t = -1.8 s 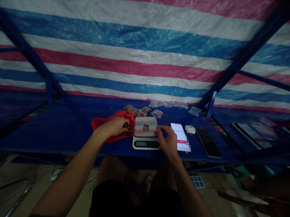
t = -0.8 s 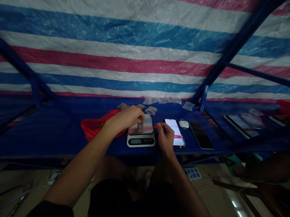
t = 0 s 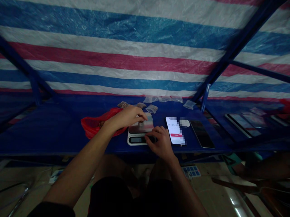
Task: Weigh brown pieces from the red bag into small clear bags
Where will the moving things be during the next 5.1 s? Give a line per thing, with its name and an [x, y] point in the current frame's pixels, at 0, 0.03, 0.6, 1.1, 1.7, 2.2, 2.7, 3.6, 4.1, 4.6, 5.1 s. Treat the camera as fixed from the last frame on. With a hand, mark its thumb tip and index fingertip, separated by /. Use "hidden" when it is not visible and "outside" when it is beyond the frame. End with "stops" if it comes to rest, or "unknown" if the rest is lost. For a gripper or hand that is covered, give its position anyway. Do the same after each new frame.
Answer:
left hand: [144, 119]/[148, 122] [144, 119]/[148, 123] [132, 116]/[137, 119] [122, 126]/[126, 123] [119, 123]/[121, 123] [140, 118]/[144, 119] [140, 119]/[145, 120] [116, 125]/[119, 127] [115, 128]/[117, 130] [114, 127]/[117, 128] [116, 127]/[117, 129]
right hand: [146, 136]/[146, 137] [146, 136]/[146, 137] [149, 132]/[147, 132] [150, 117]/[147, 118] [155, 121]/[151, 124] [155, 121]/[151, 125] [154, 121]/[152, 126] [160, 124]/[157, 118] [164, 128]/[162, 128] [168, 129]/[163, 129] [160, 125]/[157, 127]

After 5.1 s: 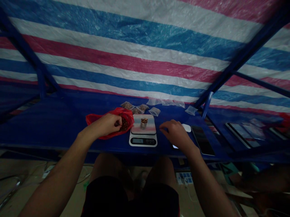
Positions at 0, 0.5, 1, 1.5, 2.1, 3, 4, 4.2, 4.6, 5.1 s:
left hand: [119, 126]/[120, 128] [121, 124]/[122, 125] [141, 117]/[143, 118] [145, 120]/[147, 121] [146, 119]/[147, 119] [121, 123]/[121, 124] [119, 123]/[122, 124] [119, 123]/[122, 124] [117, 124]/[121, 123] [122, 133]/[127, 130]
right hand: [162, 128]/[159, 130] [144, 119]/[141, 121] [151, 119]/[148, 121] [150, 122]/[147, 121] [150, 123]/[147, 122] [139, 128]/[138, 128] [147, 117]/[144, 117] [145, 117]/[141, 117] [151, 114]/[146, 113] [157, 112]/[157, 113]

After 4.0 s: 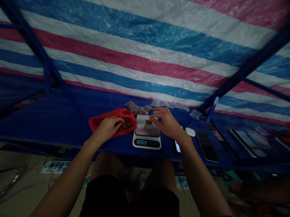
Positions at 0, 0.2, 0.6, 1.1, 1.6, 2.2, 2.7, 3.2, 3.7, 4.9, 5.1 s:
small metal cup: [149, 124] [149, 124] [149, 124] [149, 124] [149, 124] [149, 124] [149, 124] [146, 123] [143, 124] hidden hidden
small clear zip bag: hidden hidden hidden [158, 113] [160, 116] [137, 134] [130, 128] [136, 127] [135, 128] [134, 129] [136, 131]
left hand: [123, 123]/[126, 124] [123, 123]/[126, 124] [122, 124]/[125, 124] [127, 133]/[132, 131] [149, 140]/[139, 117] [140, 140]/[135, 126] [137, 133]/[134, 121] [140, 131]/[138, 120] [141, 131]/[139, 120] [142, 131]/[132, 122] [143, 133]/[135, 121]
right hand: [152, 118]/[149, 118] [151, 118]/[147, 119] [157, 116]/[152, 114] [161, 114]/[161, 115] [164, 115]/[160, 109] [143, 131]/[140, 125] [149, 128]/[151, 120] [147, 128]/[145, 121] [143, 128]/[136, 121] [141, 131]/[140, 130] [144, 130]/[142, 131]

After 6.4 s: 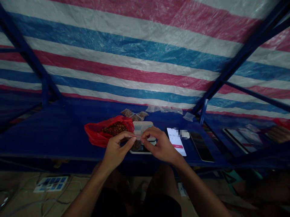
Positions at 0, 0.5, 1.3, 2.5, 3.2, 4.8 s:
small clear zip bag: [136, 143] [137, 145] [130, 100] hidden hidden hidden
left hand: [135, 138]/[136, 139] [137, 140]/[138, 141] [132, 98]/[133, 98] [105, 123]/[99, 122] [95, 124]/[98, 115] [114, 131]/[117, 130]
right hand: [141, 139]/[142, 142] [139, 141]/[139, 143] [158, 120]/[157, 128] [135, 128]/[137, 126] [127, 118]/[127, 113] [120, 127]/[118, 128]

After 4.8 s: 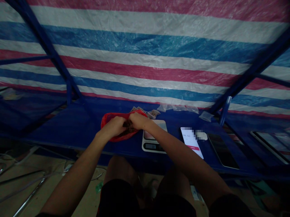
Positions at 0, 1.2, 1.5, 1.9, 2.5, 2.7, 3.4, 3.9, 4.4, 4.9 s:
small metal cup: hidden hidden [151, 117] [157, 128] stops
left hand: [127, 128]/[130, 127] [126, 126]/[128, 129] [125, 127]/[128, 127] [129, 128]/[131, 128] [137, 125]/[140, 126] [154, 124]/[157, 127] [157, 127]/[163, 127] [160, 125]/[165, 127] [151, 124]/[154, 126] [136, 135]/[138, 137]
right hand: [133, 125]/[131, 125] [135, 120]/[130, 121] [154, 120]/[150, 120] [157, 125]/[153, 127] [159, 127]/[154, 125] [160, 123]/[156, 122] [167, 124]/[163, 124] [167, 125]/[163, 126] [168, 126]/[164, 127] [167, 127]/[163, 128]

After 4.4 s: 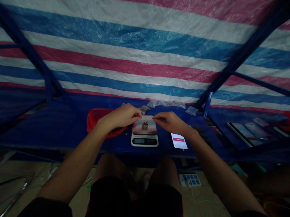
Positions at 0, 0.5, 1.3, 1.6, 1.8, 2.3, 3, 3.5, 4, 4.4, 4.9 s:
left hand: [139, 119]/[142, 122] [125, 131]/[127, 133] [116, 124]/[120, 122] [116, 126]/[121, 124] [116, 124]/[120, 123] [134, 118]/[136, 117] [147, 121]/[153, 120] [117, 123]/[119, 122] [116, 127]/[119, 127] [120, 121]/[121, 120] [120, 122]/[121, 121]
right hand: [155, 121]/[151, 122] [154, 122]/[151, 123] [160, 119]/[158, 119] [160, 120]/[158, 121] [161, 121]/[158, 122] [161, 121]/[158, 125] [159, 122]/[156, 127] [153, 132]/[152, 133] [158, 122]/[153, 121] [160, 125]/[155, 127] [160, 126]/[155, 128]

